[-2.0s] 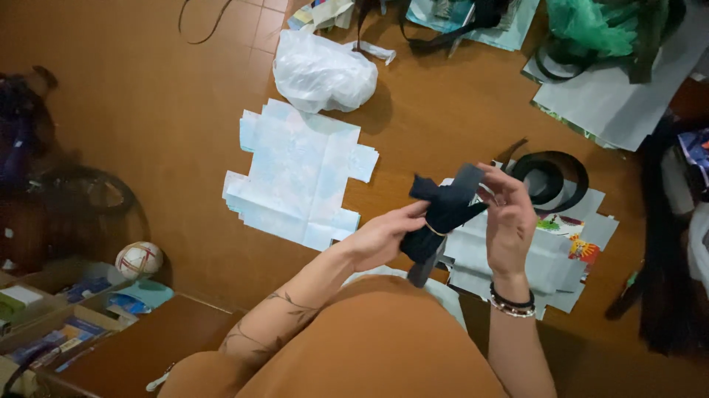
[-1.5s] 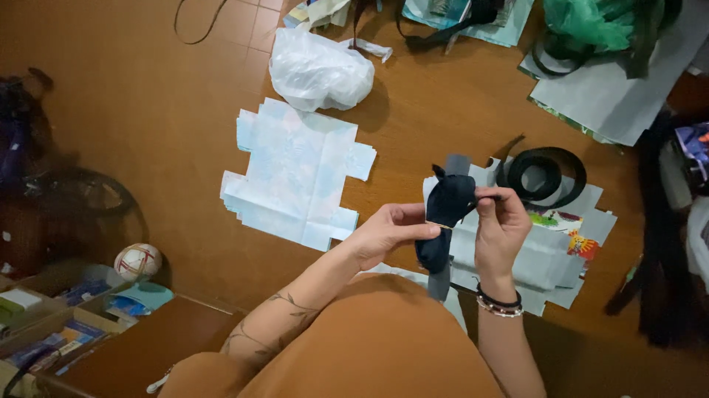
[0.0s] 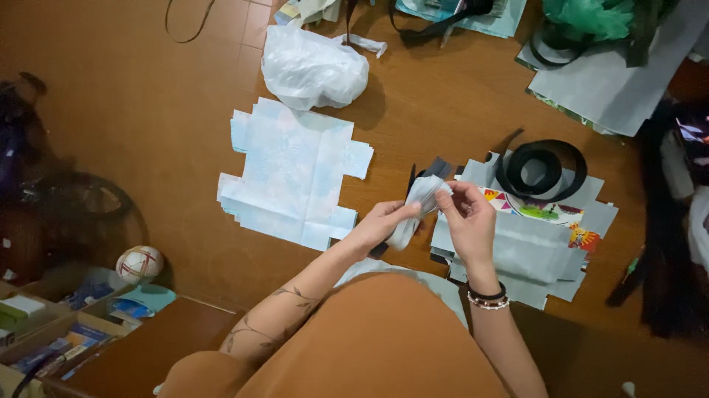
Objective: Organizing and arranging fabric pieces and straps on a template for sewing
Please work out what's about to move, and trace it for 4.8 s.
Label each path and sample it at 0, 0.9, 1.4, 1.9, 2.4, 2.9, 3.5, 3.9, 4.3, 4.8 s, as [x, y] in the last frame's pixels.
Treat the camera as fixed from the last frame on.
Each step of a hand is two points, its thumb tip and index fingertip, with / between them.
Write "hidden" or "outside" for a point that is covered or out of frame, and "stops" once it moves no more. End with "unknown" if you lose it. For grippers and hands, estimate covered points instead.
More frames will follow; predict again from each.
tied bundle of navy and grey straps: [413, 208] [426, 195] [437, 21] outside stops
long black zipper tape: [421, 33] [421, 33] [421, 33] [421, 33] [421, 33] [421, 33] [421, 33] [421, 33] [421, 33] outside
left hand: [429, 208]/[427, 225] [441, 189]/[430, 208] [452, 50]/[428, 26] [445, 56]/[440, 30] [419, 206]/[420, 216] [415, 207]/[414, 208] [414, 208]/[414, 208] [413, 206]/[413, 208] [423, 179]/[416, 172] outside/[399, 2]
right hand: [439, 191]/[444, 185] [452, 190]/[456, 180] [441, 197]/[448, 186] [438, 207]/[439, 197] [417, 230]/[415, 227] [414, 213]/[410, 210] [414, 212]/[409, 209] [415, 213]/[410, 211] [413, 214]/[412, 209] [427, 229]/[425, 223]

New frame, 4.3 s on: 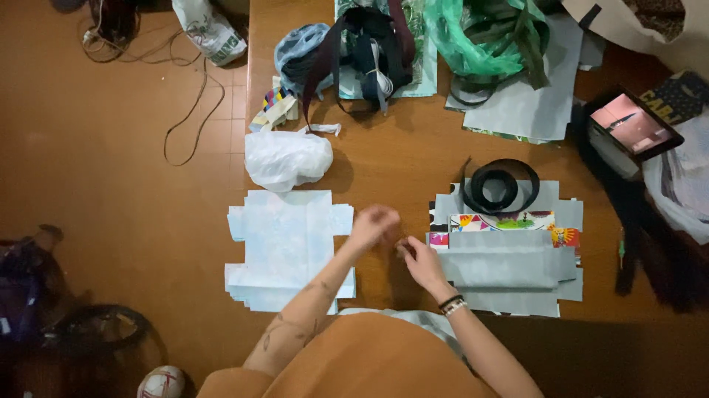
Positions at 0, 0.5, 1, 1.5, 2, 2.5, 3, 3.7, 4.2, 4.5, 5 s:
long black zipper tape: [361, 22] [352, 42] [421, 140] [481, 240] [527, 277] [535, 282] [536, 278] [519, 273] [522, 269] [538, 288] [523, 282]
left hand: [400, 217]/[394, 213] [342, 79]/[342, 89] [434, 249]/[441, 238] [421, 284]/[418, 271] [514, 311]/[492, 290] [460, 302]/[454, 307] [450, 295]/[442, 304] [448, 299]/[459, 295] [474, 292]/[495, 256] [498, 310]/[492, 312] [477, 318]/[498, 302]
right hand: [402, 250]/[399, 246] [415, 259]/[413, 255] [446, 201]/[429, 195] [506, 199]/[492, 196] [556, 291]/[530, 267] [657, 245]/[628, 227] [628, 251]/[624, 227] [603, 243]/[586, 239] [530, 266]/[532, 260] [536, 301]/[548, 316] [543, 293]/[548, 299]

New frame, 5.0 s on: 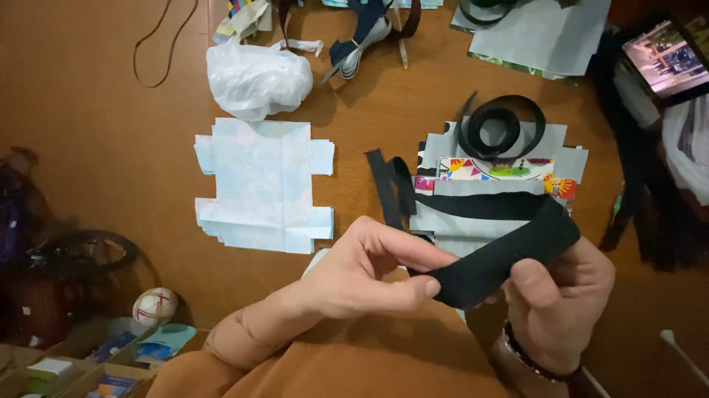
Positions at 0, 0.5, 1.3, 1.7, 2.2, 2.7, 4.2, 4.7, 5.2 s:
long black zipper tape: [498, 256] [465, 197] [467, 171] [481, 177] [481, 225] [401, 186] [404, 193] [416, 198] [482, 196]
left hand: [439, 287]/[466, 271] [437, 220]/[442, 135] [357, 113]/[367, 106] [434, 152]/[445, 108] [467, 264]/[486, 274] [403, 193]/[409, 220] [419, 145]/[418, 142] [426, 143]/[438, 149] [494, 179]/[480, 160]
right hand: [522, 261]/[527, 267] [470, 269]/[467, 193] [598, 266]/[568, 264] [510, 252]/[485, 216] [525, 174]/[510, 166] [458, 177]/[443, 169] [440, 133]/[448, 129] [470, 127]/[473, 134] [512, 189]/[523, 180]

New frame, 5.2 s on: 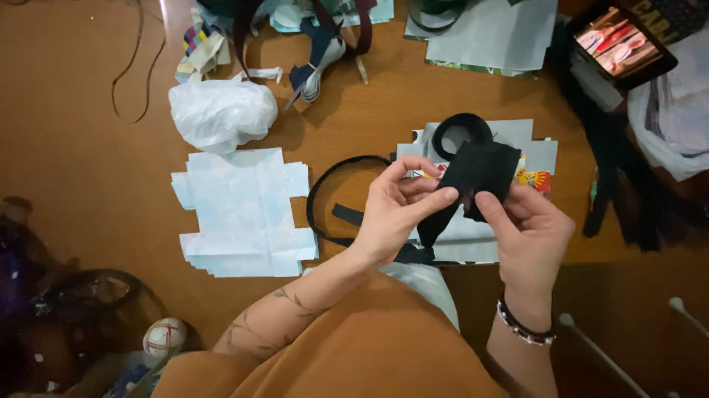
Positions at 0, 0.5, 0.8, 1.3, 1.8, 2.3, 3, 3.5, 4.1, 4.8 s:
long black zipper tape: [443, 210] [458, 198] [457, 200] [461, 197] [460, 198] [459, 199] [459, 199] [458, 199] [463, 238] [456, 300]
roll of black webbing: [465, 139] [455, 144] [453, 145] [452, 144] [452, 144] [453, 144] [452, 144] [451, 145] [452, 146] [435, 158]
left hand: [451, 193]/[437, 173] [455, 232]/[450, 187] [451, 240]/[443, 173] [454, 242]/[446, 179] [452, 246]/[447, 182] [449, 246]/[443, 185] [450, 245]/[445, 181] [449, 244]/[443, 182] [448, 248]/[446, 205] [429, 305]/[445, 296]
right hand: [475, 196]/[484, 187] [489, 225]/[505, 208] [490, 229]/[506, 226] [483, 227]/[494, 242] [482, 228]/[497, 249] [483, 226]/[499, 246] [482, 224]/[498, 246] [480, 225]/[498, 246] [525, 241]/[531, 224] [498, 307]/[488, 301]

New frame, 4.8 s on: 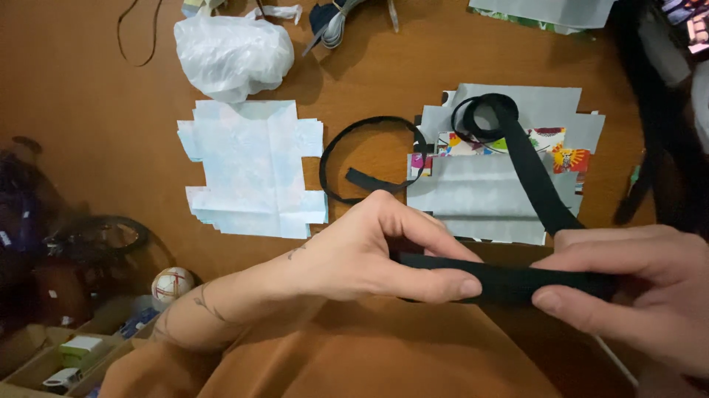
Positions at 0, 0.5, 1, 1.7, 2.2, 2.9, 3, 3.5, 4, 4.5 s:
long black zipper tape: [493, 284] [491, 293] [490, 294] [489, 294] [488, 293] [487, 293] [487, 293] [483, 273] [394, 180] [391, 179]
left hand: [471, 291]/[487, 280] [467, 301]/[492, 285] [465, 301]/[488, 284] [461, 298]/[485, 282] [462, 295]/[486, 281] [461, 297]/[485, 283] [462, 297]/[483, 283] [463, 275]/[481, 261] [395, 157]/[401, 172] [391, 168]/[402, 178]
right hand: [538, 296]/[523, 287] [533, 304]/[515, 296] [528, 304]/[509, 291] [529, 300]/[508, 293] [520, 300]/[503, 293] [521, 299]/[501, 290] [519, 300]/[501, 289] [526, 286]/[510, 277] [541, 135]/[536, 147] [570, 197]/[545, 192]

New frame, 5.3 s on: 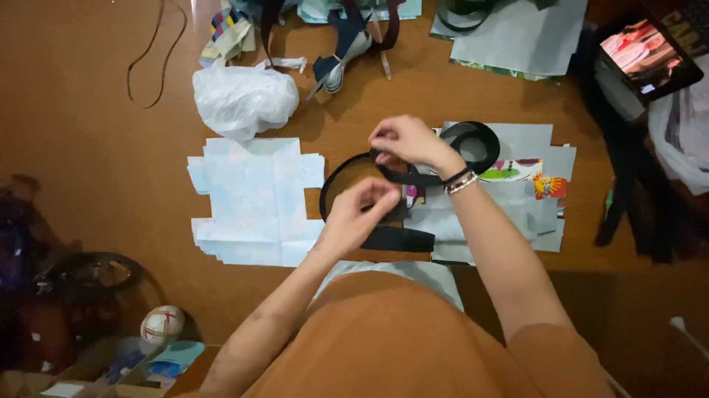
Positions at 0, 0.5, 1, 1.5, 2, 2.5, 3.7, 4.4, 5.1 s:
long black zipper tape: [382, 227] [400, 208] [400, 208] [400, 208] [400, 208] [400, 208] [447, 217] [432, 241] [494, 216]
left hand: [397, 195]/[397, 188] [422, 146]/[417, 160] [410, 156]/[400, 177] [441, 134]/[435, 131] [470, 126]/[468, 121] [462, 143]/[452, 140] [443, 237]/[453, 258] [435, 217]/[468, 217] [495, 204]/[479, 199]
right hand: [369, 147]/[368, 142] [406, 114]/[405, 110] [469, 64]/[471, 69] [553, 130]/[555, 120] [491, 206]/[496, 205] [443, 171]/[445, 180] [473, 198]/[460, 172] [463, 267]/[421, 272] [570, 214]/[545, 216]

